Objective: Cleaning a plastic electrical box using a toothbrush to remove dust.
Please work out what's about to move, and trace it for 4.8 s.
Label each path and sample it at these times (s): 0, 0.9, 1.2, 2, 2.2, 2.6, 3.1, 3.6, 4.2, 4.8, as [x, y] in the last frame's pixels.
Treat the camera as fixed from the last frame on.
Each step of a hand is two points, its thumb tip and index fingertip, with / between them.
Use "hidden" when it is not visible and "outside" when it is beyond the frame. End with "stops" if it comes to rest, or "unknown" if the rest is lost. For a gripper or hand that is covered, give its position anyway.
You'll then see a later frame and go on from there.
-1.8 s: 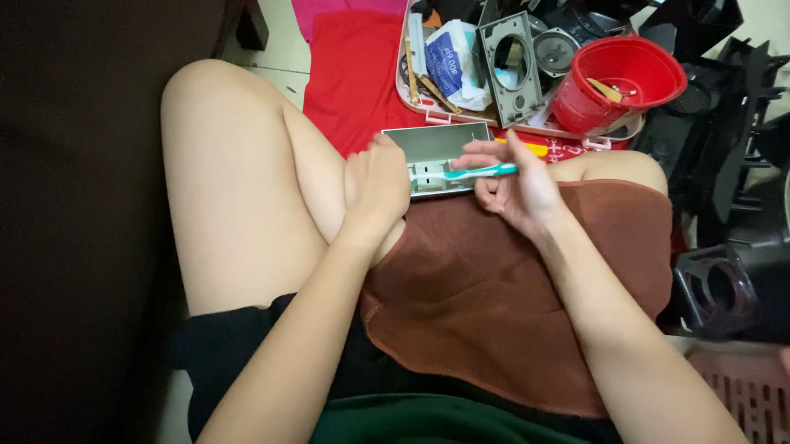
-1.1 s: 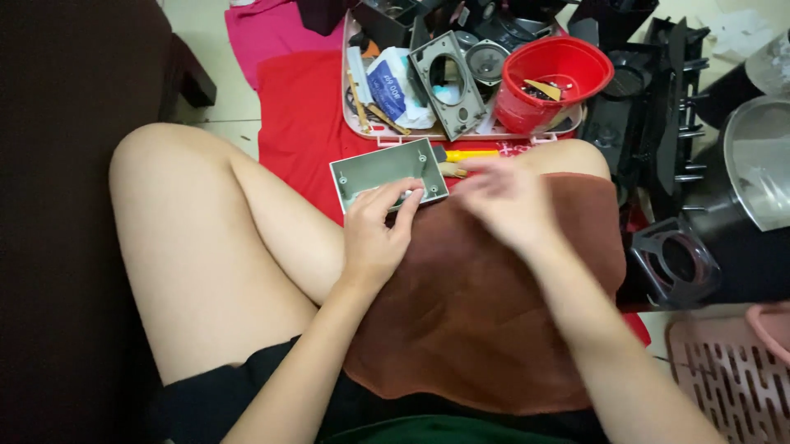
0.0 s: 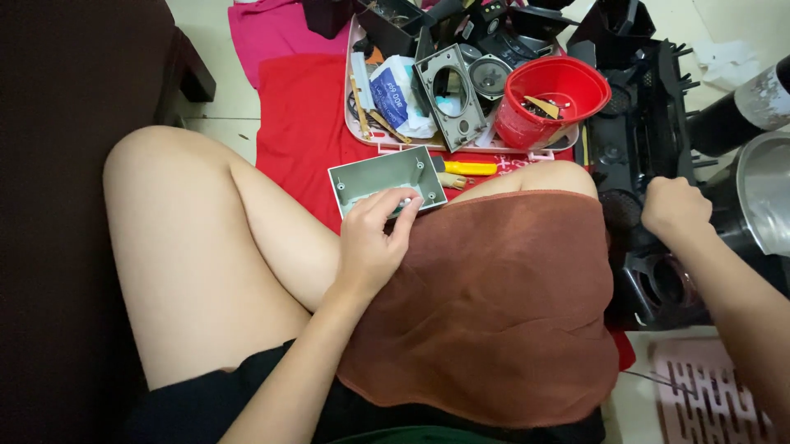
grey open plastic box: [388, 186] [369, 187] [374, 187] [377, 188] [375, 188] [368, 183] [373, 187] [370, 190] [366, 188] [370, 195]
teal and white toothbrush: hidden [408, 191] [402, 191] [396, 185] [396, 185] [396, 179] [413, 173] [421, 184] [427, 185] [409, 194]
left hand: [415, 203]/[414, 196] [377, 210]/[318, 138] [359, 246]/[315, 166] [356, 232]/[319, 172] [355, 236]/[315, 171] [351, 235]/[301, 164] [357, 234]/[309, 164] [355, 238]/[310, 170] [349, 238]/[306, 166] [332, 240]/[315, 176]
right hand: [661, 210]/[663, 208] [420, 173]/[417, 176] [411, 179]/[409, 179] [405, 165]/[404, 164] [403, 170]/[402, 168] [417, 163]/[412, 167] [434, 153]/[426, 165] [441, 152]/[430, 171] [459, 142]/[440, 161] [437, 151]/[422, 163]

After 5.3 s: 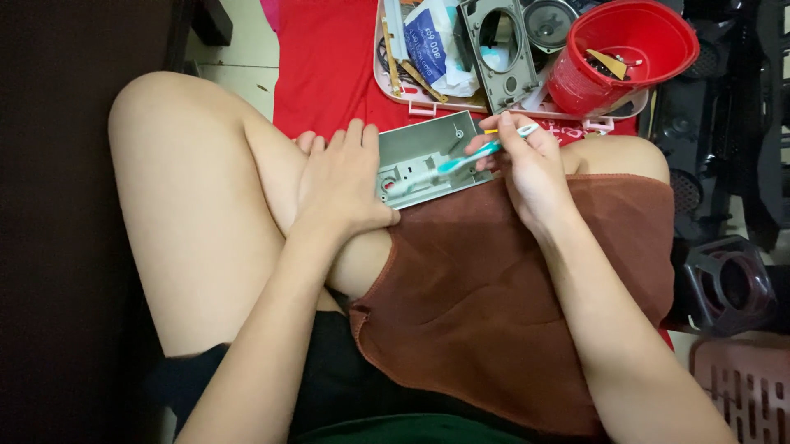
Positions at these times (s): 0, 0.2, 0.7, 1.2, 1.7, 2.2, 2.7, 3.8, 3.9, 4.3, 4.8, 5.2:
teal and white toothbrush: [463, 162] [465, 152] [460, 139] [458, 158] [411, 205] [408, 195] [441, 164] [438, 161] [435, 167] [446, 174] [439, 162] [441, 163]
left hand: [389, 219]/[365, 131] [415, 220]/[386, 129] [401, 229]/[374, 148] [400, 234]/[372, 144] [398, 214]/[368, 148] [389, 205]/[368, 140] [410, 226]/[369, 136] [410, 222]/[370, 148] [410, 227]/[371, 149] [407, 232]/[374, 140] [406, 229]/[374, 135] [407, 227]/[377, 133]
right hand: [507, 112]/[486, 121] [514, 110]/[493, 117] [515, 112]/[490, 117] [501, 116]/[479, 131] [391, 205]/[386, 210] [398, 192]/[395, 199] [470, 131]/[461, 134] [479, 125]/[458, 143] [454, 134]/[446, 148] [448, 145]/[448, 156] [448, 145]/[447, 146] [451, 136]/[448, 147]

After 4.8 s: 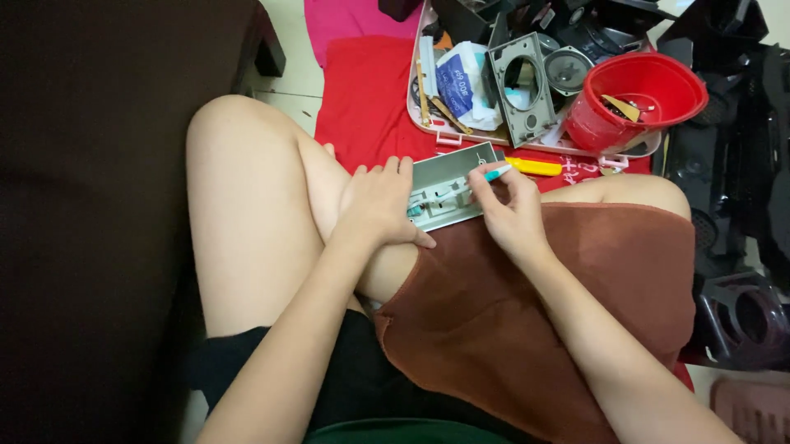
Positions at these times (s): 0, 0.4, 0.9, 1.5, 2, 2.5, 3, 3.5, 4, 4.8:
teal and white toothbrush: [462, 189] [464, 190] [466, 191] [468, 190] [467, 192] [472, 190] [484, 173] [464, 184] [479, 176] [513, 164]
right hand: [471, 174]/[470, 175] [474, 166]/[471, 176] [483, 165]/[495, 158] [497, 160]/[500, 158] [486, 166]/[490, 165] [498, 162]/[498, 163] [487, 168]/[480, 164] [470, 174]/[459, 181] [496, 160]/[482, 167] [534, 145]/[522, 153]

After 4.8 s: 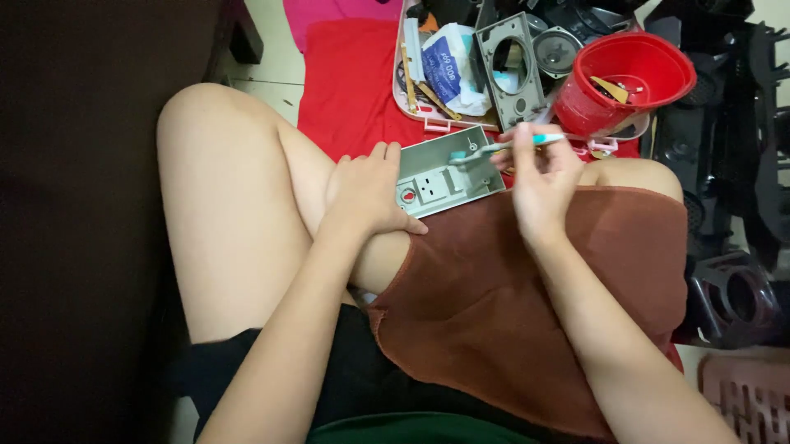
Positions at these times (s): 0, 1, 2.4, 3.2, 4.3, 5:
teal and white toothbrush: [504, 147] [473, 163] [469, 173] stops
left hand: [420, 234]/[390, 149] [425, 234]/[404, 150] [472, 265]/[457, 207] stops
right hand: [525, 126]/[513, 135] [487, 146]/[485, 153] [500, 130]/[504, 152] [493, 133]/[497, 151] [498, 133]/[498, 151] [504, 133]/[503, 151]

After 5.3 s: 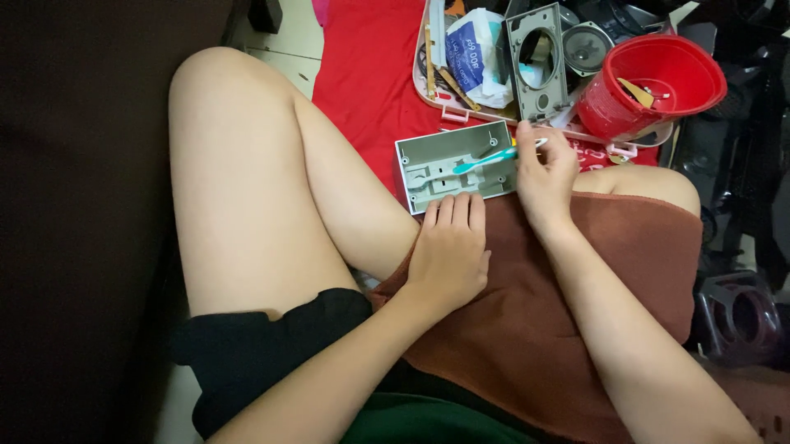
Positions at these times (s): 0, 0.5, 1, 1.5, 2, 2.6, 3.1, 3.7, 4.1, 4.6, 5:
teal and white toothbrush: [478, 163] [484, 159] [476, 167] [475, 168] [481, 168] [487, 169] [478, 163] [459, 177] [503, 154] [499, 167] [519, 173]
right hand: [519, 120]/[515, 145] [530, 121]/[520, 142] [513, 123]/[510, 146] [510, 126]/[508, 148] [520, 122]/[516, 143] [528, 123]/[520, 143] [523, 120]/[516, 143] [462, 154]/[461, 167] [522, 125]/[508, 148] [505, 131]/[510, 168] [553, 125]/[531, 169]

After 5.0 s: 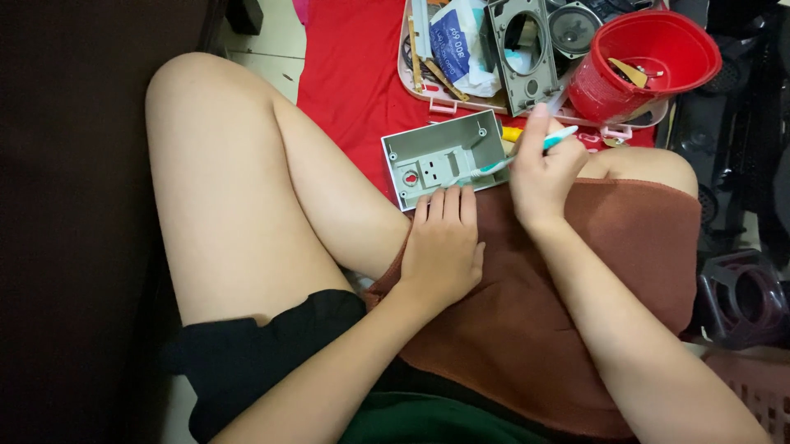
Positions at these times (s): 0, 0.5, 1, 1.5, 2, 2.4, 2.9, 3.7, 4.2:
teal and white toothbrush: [509, 160] [470, 151] [454, 158] [457, 158] [461, 159] [463, 162] [462, 156] [495, 153] [466, 164]
right hand: [542, 109]/[521, 156] [470, 132]/[482, 143] [449, 142]/[462, 147] [463, 132]/[466, 147] [467, 131]/[470, 144] [468, 130]/[471, 149] [472, 126]/[471, 147] [510, 110]/[502, 142] [474, 123]/[471, 156]

